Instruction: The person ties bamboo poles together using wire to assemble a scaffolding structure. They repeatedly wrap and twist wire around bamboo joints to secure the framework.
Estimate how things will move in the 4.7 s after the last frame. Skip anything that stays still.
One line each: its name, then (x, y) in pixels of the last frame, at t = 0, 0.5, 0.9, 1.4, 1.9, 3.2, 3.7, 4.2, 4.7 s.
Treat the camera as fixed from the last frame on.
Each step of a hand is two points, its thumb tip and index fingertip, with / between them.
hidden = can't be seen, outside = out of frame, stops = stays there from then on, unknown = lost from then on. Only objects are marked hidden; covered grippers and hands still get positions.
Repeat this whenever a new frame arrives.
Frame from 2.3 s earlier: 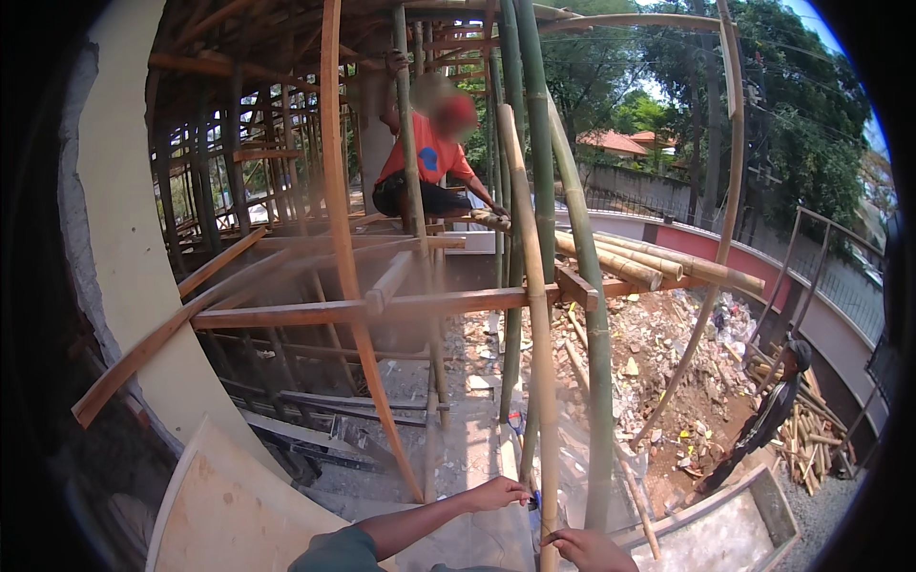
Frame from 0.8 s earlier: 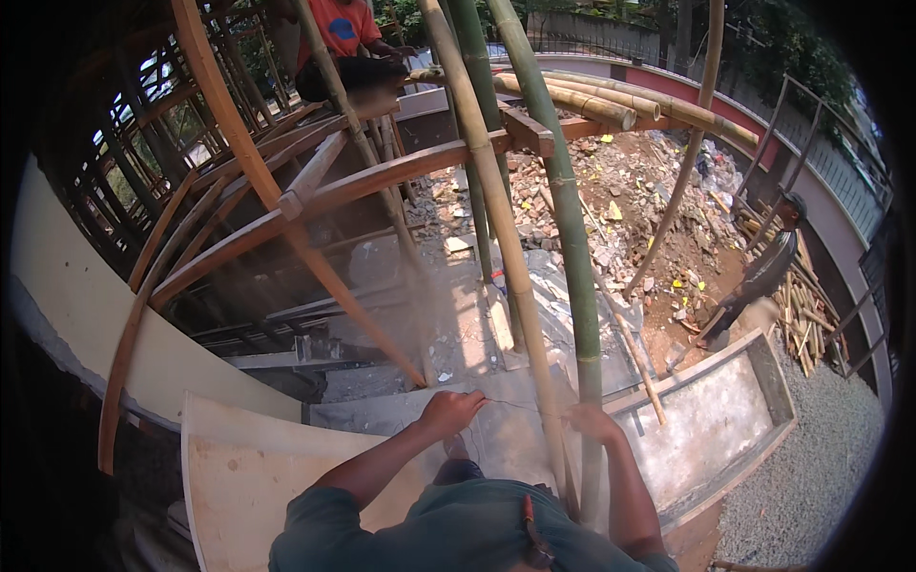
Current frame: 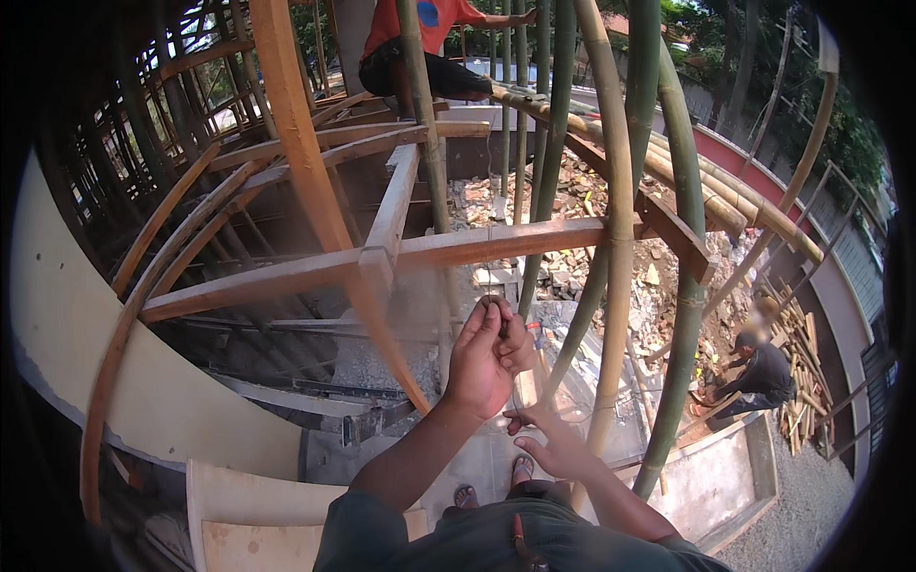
thin tie wire: (511, 375) (552, 203) (550, 208) (560, 120) (531, 90) (504, 100) hidden hidden hidden
left hand: (490, 304)/(508, 316) (491, 90)/(495, 94) (485, 111)/(484, 118) (454, 39)/(465, 48) (324, 66)/(323, 62) (334, 91)/(327, 95) (312, 87)/(307, 98) (450, 432)/(451, 431) unknown
right hand: (522, 433)/(516, 410) (584, 300)/(576, 293) (601, 284)/(587, 282) (567, 127)/(564, 131) (541, 88)/(540, 93) (513, 116)/(514, 106) (543, 291)/(511, 272) (517, 419)/(495, 416) (354, 571)/(355, 568)

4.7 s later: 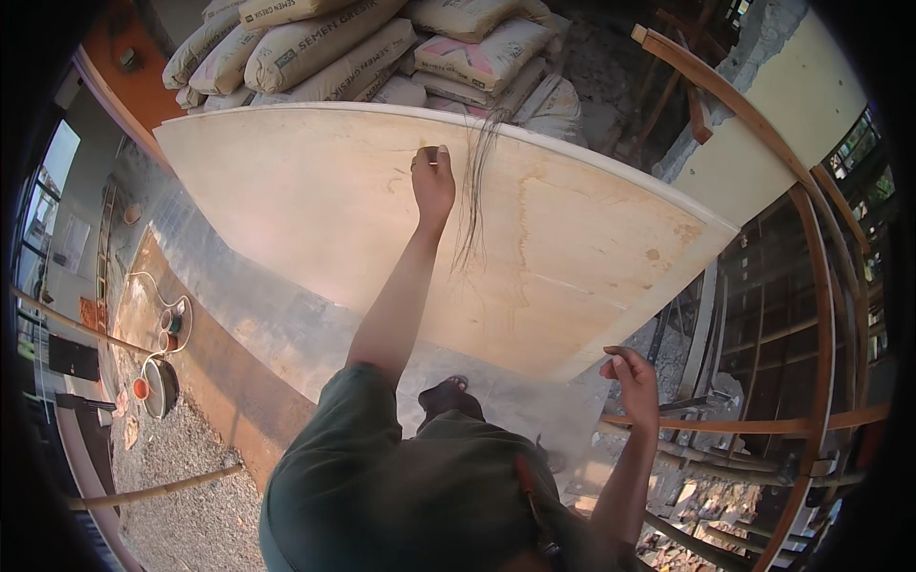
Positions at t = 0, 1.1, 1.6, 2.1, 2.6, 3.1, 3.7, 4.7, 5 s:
thin tie wire: hidden hidden hidden hidden hidden (576, 158) (602, 559) (629, 488) (602, 529)
left hand: (446, 150)/(443, 156) (502, 159)/(503, 165) (502, 160)/(502, 166) (505, 159)/(505, 164) (507, 159)/(509, 165) (497, 153)/(498, 159) (481, 138)/(467, 135) (647, 442)/(646, 443) (620, 464)/(622, 464)
right hand: (618, 359)/(611, 354) (505, 169)/(503, 174) (505, 170)/(505, 175) (507, 168)/(507, 173) (515, 161)/(512, 165) (572, 163)/(565, 160) (604, 565)/(599, 557) (602, 533)/(600, 525) outside

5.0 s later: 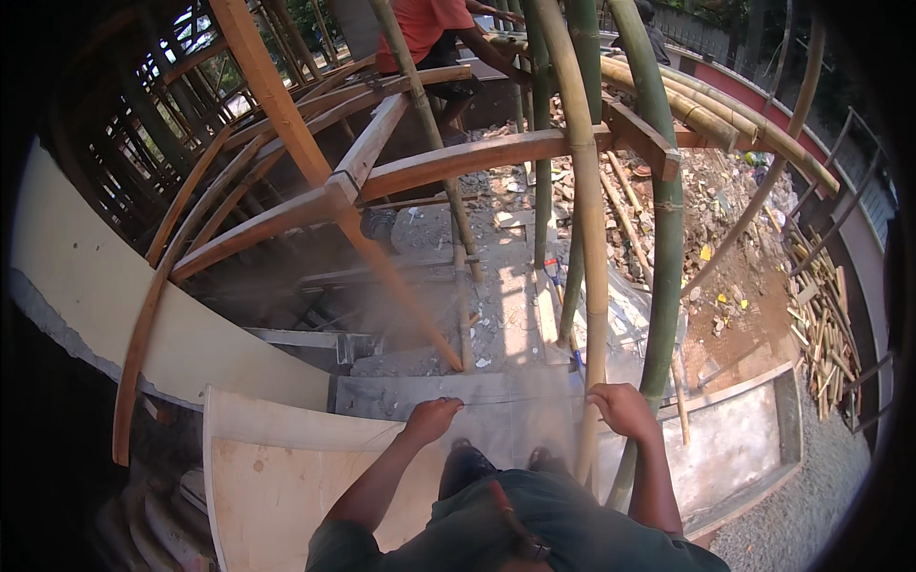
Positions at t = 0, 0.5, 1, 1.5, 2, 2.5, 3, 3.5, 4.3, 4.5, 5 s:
thin tie wire: (524, 402) (543, 411) (541, 429) (560, 418) (553, 412) (573, 413) (587, 444) (583, 454) (561, 425) (565, 416) (572, 427)
left hand: (456, 411)/(456, 406) (516, 417)/(524, 410) (520, 419)/(522, 419) (532, 427)/(525, 428) (541, 419)/(528, 428) (556, 414)/(545, 425) (577, 442)/(564, 454) (580, 456)/(563, 467) (559, 427)/(559, 438) stops
right hand: (591, 398)/(590, 399) (559, 420)/(561, 422) (559, 447)/(556, 442) (579, 422)/(576, 423) (578, 417)/(568, 406) (607, 416)/(602, 402) (607, 452)/(603, 442) (593, 457)/(590, 449) (568, 431)/(561, 426) (578, 424)/(576, 416) (586, 434)/(588, 426)

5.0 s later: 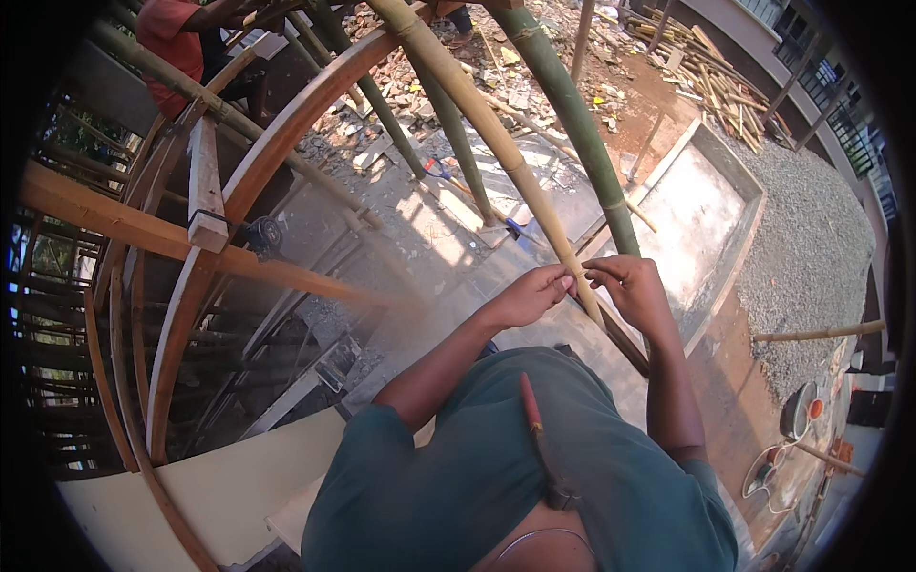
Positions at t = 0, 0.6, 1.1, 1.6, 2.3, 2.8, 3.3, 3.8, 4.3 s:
thin tie wire: (580, 276) (579, 279) (576, 279) (585, 292) (624, 303) (635, 292) (636, 281) (625, 285) (613, 287)
left hand: (570, 280)/(571, 296) (574, 282)/(579, 291) (574, 283)/(572, 290) (573, 293)/(572, 294) (599, 307)/(589, 306) (608, 289)/(605, 289) (609, 280)/(606, 278) (611, 277)/(608, 276) (609, 263)/(606, 260)
right hand: (598, 273)/(593, 265) (595, 277)/(585, 272) (586, 277)/(580, 273) (596, 284)/(596, 291) (646, 323)/(637, 323) (654, 306)/(649, 307) (638, 317)/(633, 323) (656, 287)/(652, 296) (638, 314)/(633, 320)

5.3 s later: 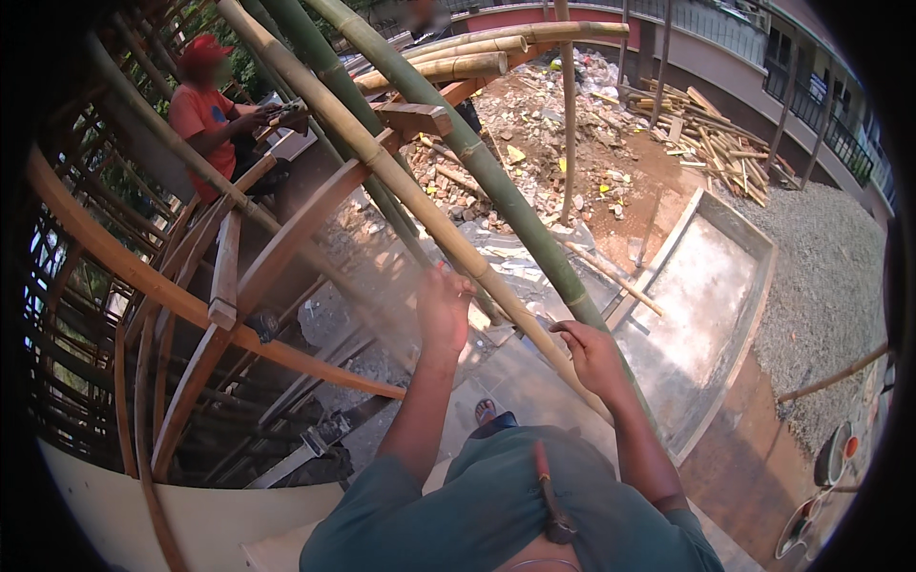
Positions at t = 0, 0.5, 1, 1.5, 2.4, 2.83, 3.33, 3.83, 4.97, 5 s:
thin tie wire: (512, 312) (558, 313) (552, 357) (537, 395) (532, 378) (520, 366) (538, 319) (544, 341) (552, 356) (559, 348)
left hand: (437, 272)/(448, 271) (527, 331)/(529, 322) (535, 351)/(533, 344) (530, 378)/(529, 377) (509, 381)/(510, 377) (500, 358)/(502, 359) (503, 332)/(503, 326) (480, 356)/(478, 349) (517, 360)/(508, 361) (522, 368)/(512, 369)
right hand: (568, 334)/(558, 327) (599, 314)/(588, 301) (573, 374)/(570, 375) (552, 419)/(550, 419) (564, 382)/(561, 388) (543, 378)/(543, 379) (571, 323)/(569, 321) (600, 329)/(597, 328) (581, 355)/(578, 360) (586, 353)/(584, 358)

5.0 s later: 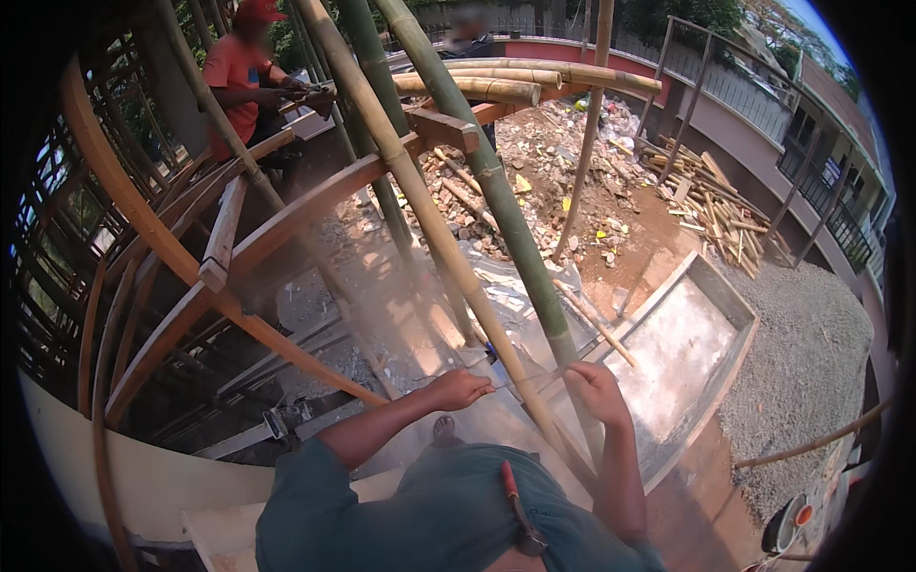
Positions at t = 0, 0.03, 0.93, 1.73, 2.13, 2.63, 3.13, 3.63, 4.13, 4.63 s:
thin tie wire: (530, 379) (538, 372) (587, 353) (521, 394) (526, 374) (526, 368) (539, 362) (521, 402) (556, 388) (574, 384)
left hand: (495, 376)/(485, 376) (498, 384)/(488, 384) (518, 353)/(511, 349) (505, 390)/(507, 386) (504, 373)/(502, 378) (502, 376)/(492, 387) (520, 345)/(510, 358) (534, 365)/(525, 372) (556, 373)/(544, 380) (532, 382)/(519, 389)
right hand: (558, 382)/(554, 387) (563, 382)/(559, 386) (643, 345)/(635, 352) (523, 399)/(522, 400) (525, 410)/(524, 409) (532, 392)/(529, 399) (551, 377)/(547, 376) (540, 427)/(537, 437) (584, 411)/(577, 417) (601, 378)/(591, 385)

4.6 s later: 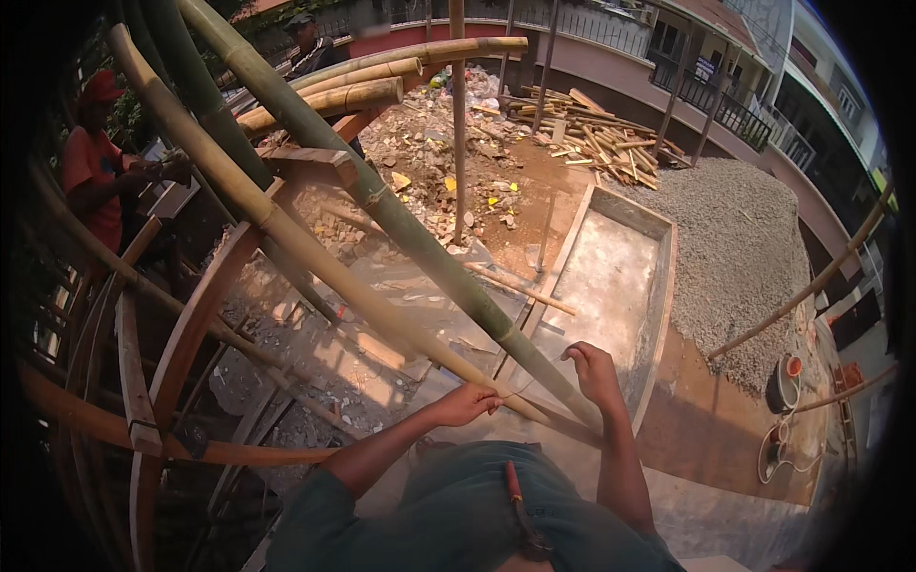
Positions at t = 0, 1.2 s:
thin tie wire: (534, 380) (489, 380)
left hand: (493, 396)/(483, 407) (458, 407)/(454, 412)
right hand: (558, 364)/(551, 373) (527, 360)/(528, 372)

